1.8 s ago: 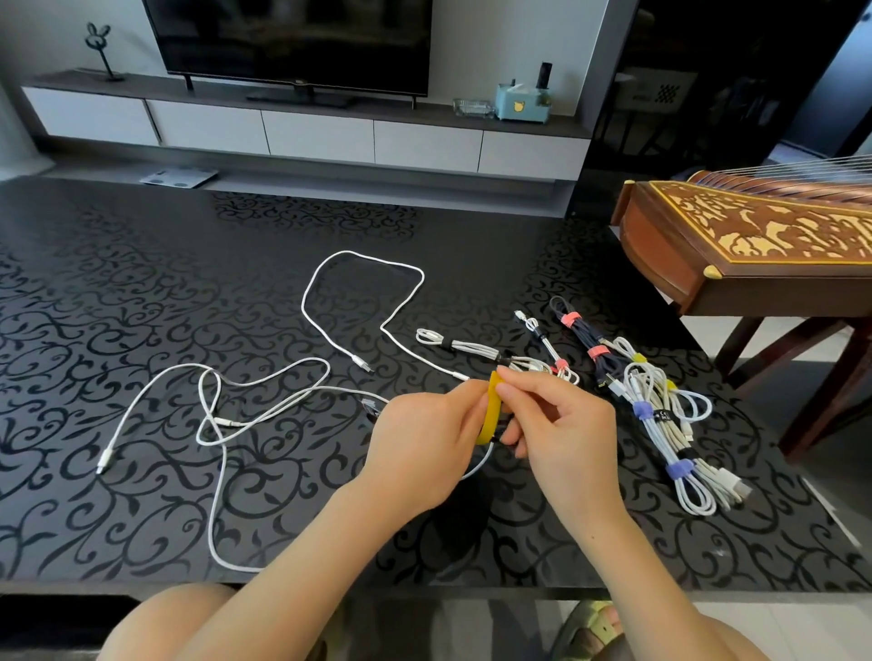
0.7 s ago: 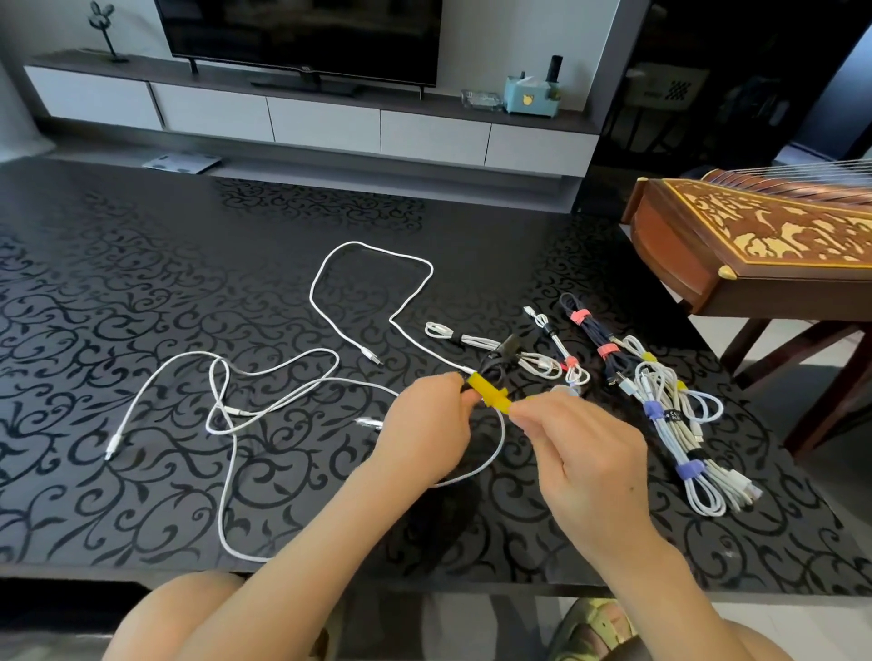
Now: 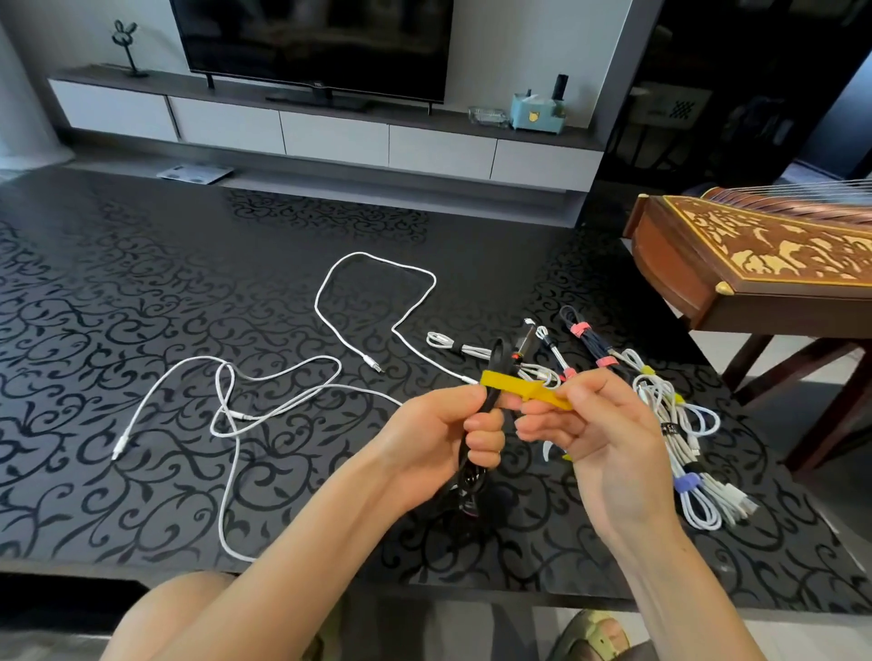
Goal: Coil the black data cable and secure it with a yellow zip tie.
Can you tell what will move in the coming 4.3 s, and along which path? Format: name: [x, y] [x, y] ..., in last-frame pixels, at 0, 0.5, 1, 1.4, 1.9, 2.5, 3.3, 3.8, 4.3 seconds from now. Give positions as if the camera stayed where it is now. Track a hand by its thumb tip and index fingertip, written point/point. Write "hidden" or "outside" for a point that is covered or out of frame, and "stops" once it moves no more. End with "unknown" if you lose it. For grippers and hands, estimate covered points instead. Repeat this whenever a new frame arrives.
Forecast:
black data cable: [477, 436] [468, 417] [502, 376] [469, 440] [477, 440] [478, 398] [513, 363] [479, 404] [518, 406]
yellow cable tie: [518, 387] [509, 396] [511, 393] [520, 396] [536, 401] [498, 395] [514, 396] [510, 387] [536, 400]
left hand: [491, 391]/[518, 406] [491, 401]/[497, 419] [456, 462]/[469, 432] [511, 410]/[509, 410] [507, 402]/[507, 417] [476, 393]/[483, 404] [499, 374]/[486, 394] [487, 363]/[482, 380] [524, 377]/[501, 381]
right hand: [565, 386]/[554, 398] [540, 409]/[533, 413] [531, 396]/[514, 411] [565, 428]/[583, 420] [566, 415]/[541, 418] [509, 401]/[500, 425] [524, 405]/[495, 389] [532, 400]/[508, 401] [552, 422]/[546, 408]

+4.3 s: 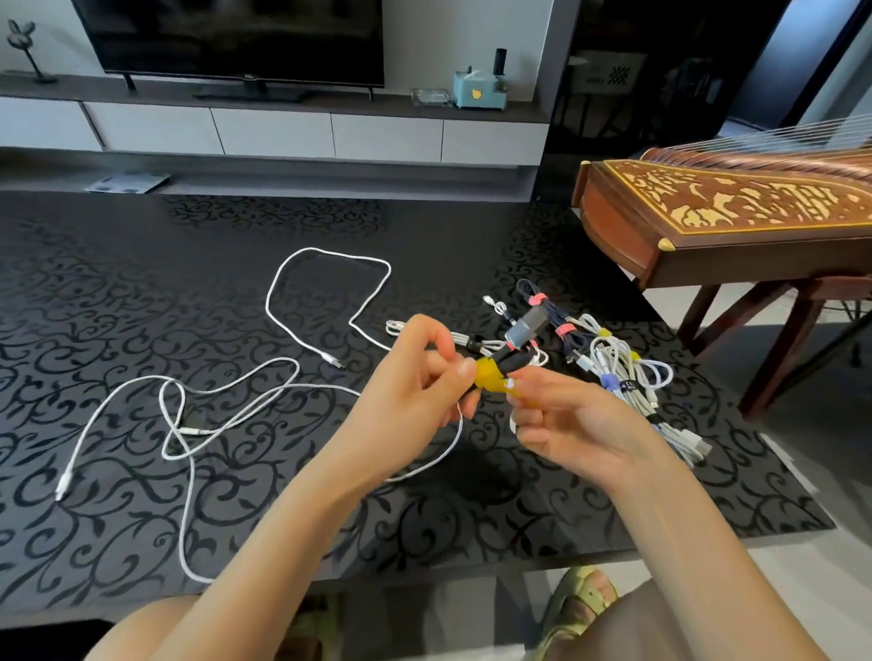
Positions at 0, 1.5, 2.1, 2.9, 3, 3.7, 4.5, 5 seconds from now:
black data cable: [470, 383] [441, 369] [538, 499] [423, 493] [440, 466] [433, 408] [519, 392] [513, 394]
yellow cable tie: [489, 375] [450, 376] [516, 501] [473, 475] [491, 460] [429, 435] hidden hidden
yellow cable tie: hidden [507, 391] [507, 391] [507, 391] [507, 391] [507, 391] [550, 425] [561, 431]
white cable tie: hidden [528, 391] [528, 391] [528, 391] [528, 391] [528, 391] [533, 425] [535, 437]
left hand: [473, 354]/[450, 360] [438, 364]/[393, 373] [506, 499]/[474, 476] [474, 466]/[454, 461] [467, 427]/[462, 448] [422, 355]/[438, 380] [547, 397]/[533, 412] [533, 396]/[527, 418]
right hand: [508, 394]/[501, 381] [496, 398]/[490, 407] [476, 466]/[489, 495] [467, 475]/[507, 485] [471, 464]/[514, 475] [431, 407]/[425, 470] [544, 392]/[561, 398] [532, 398]/[544, 408]

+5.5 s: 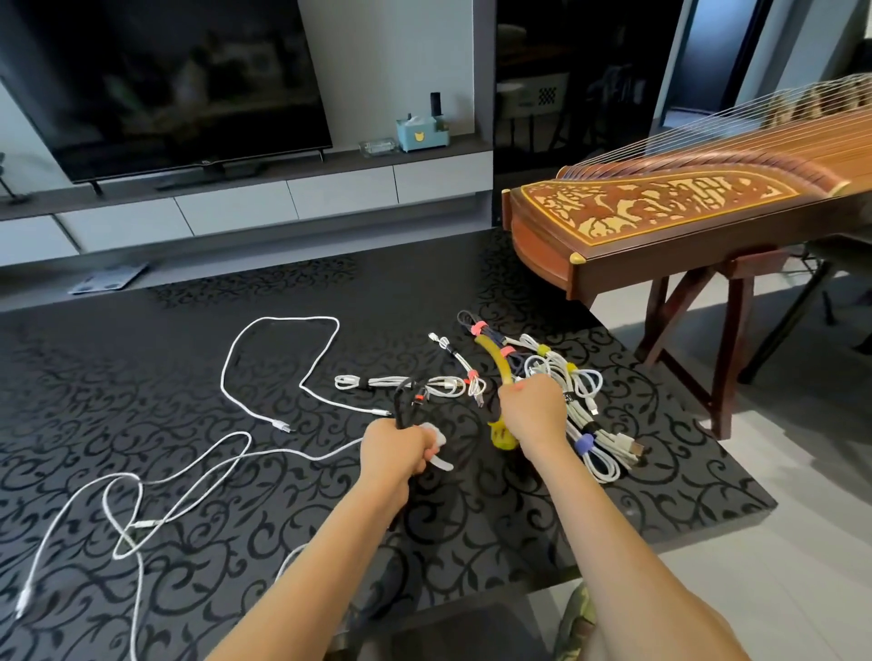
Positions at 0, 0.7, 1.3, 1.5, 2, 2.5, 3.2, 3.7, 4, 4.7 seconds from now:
black data cable: [405, 409] [437, 401] [434, 396] [453, 389] [437, 403] [376, 449] [340, 437] [319, 441] [342, 447] [371, 461]
yellow cable tie: hidden [435, 458] hidden hidden hidden [367, 488] hidden hidden hidden hidden
yellow cable tie: [500, 365] [502, 351] [549, 343] [538, 344] [559, 335] [436, 405] [326, 456] [316, 444] [327, 443] [332, 460]
curled yellow cable tie: [503, 436] [490, 419] [507, 393] [499, 401] [473, 445] [441, 474] stops
white cable tie: [435, 443] [460, 439] stops
left hand: [429, 446]/[440, 443] [473, 404]/[470, 412] [467, 394]/[458, 410] [497, 387]/[486, 402] [480, 424]/[466, 419] [380, 401]/[436, 424] [321, 413]/[334, 423] [344, 418]/[346, 408] [355, 419]/[362, 425] [360, 428]/[375, 419]
right hand: [507, 389]/[516, 403] [487, 371]/[479, 370] [531, 354]/[521, 352] [516, 360]/[504, 355] [554, 382]/[546, 370] [464, 415]/[476, 432] [367, 447]/[356, 454] [373, 416]/[351, 422] [381, 403]/[363, 403] [377, 411]/[360, 415]

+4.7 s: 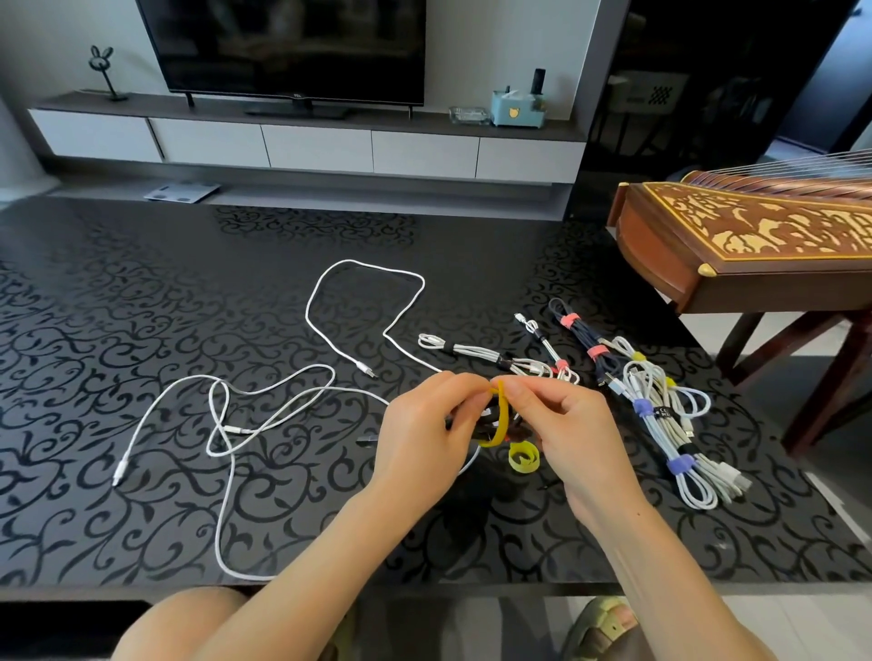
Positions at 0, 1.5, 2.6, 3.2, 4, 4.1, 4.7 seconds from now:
black data cable: [485, 427] [489, 444] [472, 416] [457, 417] [471, 377] [474, 376] [507, 395]
yellow cable tie: [500, 416] [505, 422] [494, 401] [502, 410] [484, 390] [482, 392] [498, 410]
left hand: [482, 390]/[493, 385] [493, 404]/[505, 405] [483, 411]/[478, 434] [499, 394]/[474, 419] [455, 371]/[448, 408] [458, 376]/[445, 413] [481, 404]/[478, 420]
right hand: [503, 377]/[488, 377] [520, 387]/[503, 384] [531, 392]/[516, 393] [511, 401]/[491, 406] [529, 400]/[511, 411] [513, 407]/[500, 417] [499, 425]/[505, 454]

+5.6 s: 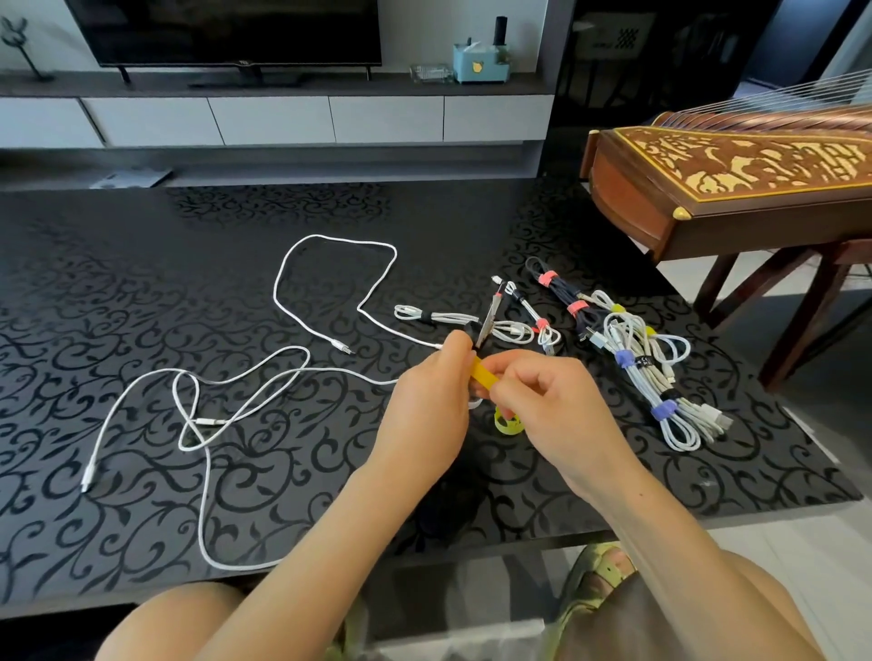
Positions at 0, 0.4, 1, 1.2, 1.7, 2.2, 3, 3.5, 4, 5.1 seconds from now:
black data cable: [477, 352] [430, 401] [482, 412] [464, 405] [452, 392] [485, 355] [435, 405] [402, 438] [451, 418] [437, 426]
yellow cable tie: hidden [434, 424] [488, 438] [464, 434] hidden hidden hidden hidden hidden hidden
yellow cable tie: [484, 375] [470, 384] [495, 373] [485, 360] [477, 365] [488, 379] [473, 458] [439, 399] [459, 399] [457, 421]
left hand: [461, 357]/[460, 377] [411, 319]/[411, 342] [506, 373]/[490, 372] [477, 356]/[487, 369] [452, 341]/[463, 380] [461, 356]/[474, 383] [457, 443]/[450, 485] [427, 387]/[418, 426] [465, 420]/[460, 445] [444, 397]/[430, 438]
right hand: [492, 392]/[512, 425] [478, 388]/[459, 399] [515, 357]/[528, 377] [503, 353]/[511, 373] [493, 382]/[493, 413] [515, 384]/[502, 393] [462, 440]/[460, 451] [455, 424]/[457, 446] [470, 426]/[453, 418] [454, 405]/[460, 400]

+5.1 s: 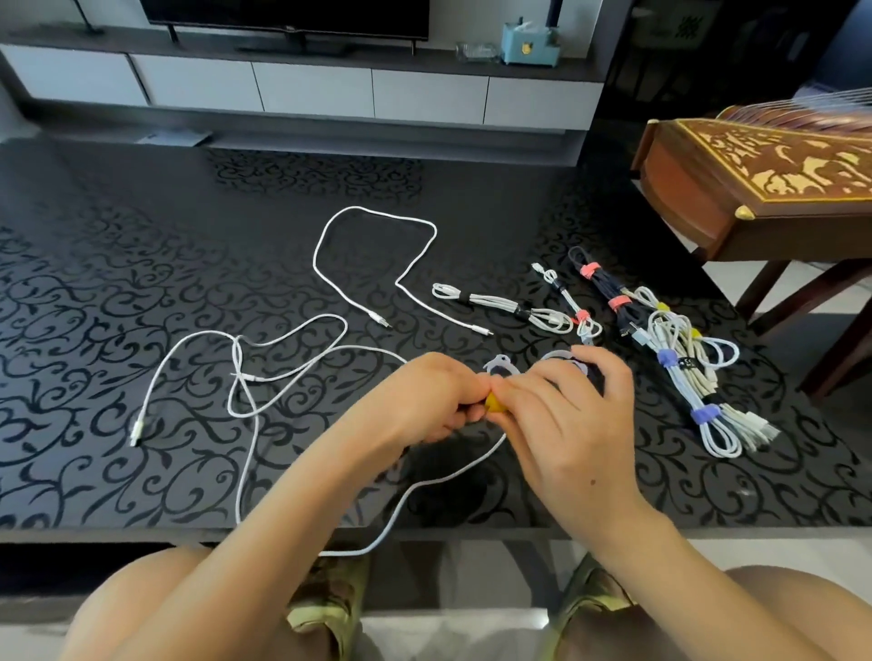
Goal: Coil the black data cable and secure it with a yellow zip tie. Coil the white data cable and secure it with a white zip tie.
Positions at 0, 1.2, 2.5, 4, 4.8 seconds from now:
black data cable: [474, 405] [524, 285] stops
yellow cable tie: [495, 402] [528, 280] [528, 280] [528, 280] hidden
long white data cable: [253, 379] [253, 379] [290, 263] [371, 292] [450, 342]
left hand: [487, 376]/[474, 414] [396, 282]/[400, 310] [179, 293]/[180, 305] [133, 200]/[170, 244] [380, 233]/[426, 216]
right hand: [501, 384]/[506, 380] [496, 324]/[495, 329] [441, 302]/[433, 348] [378, 455]/[361, 435] [437, 273]/[404, 333]

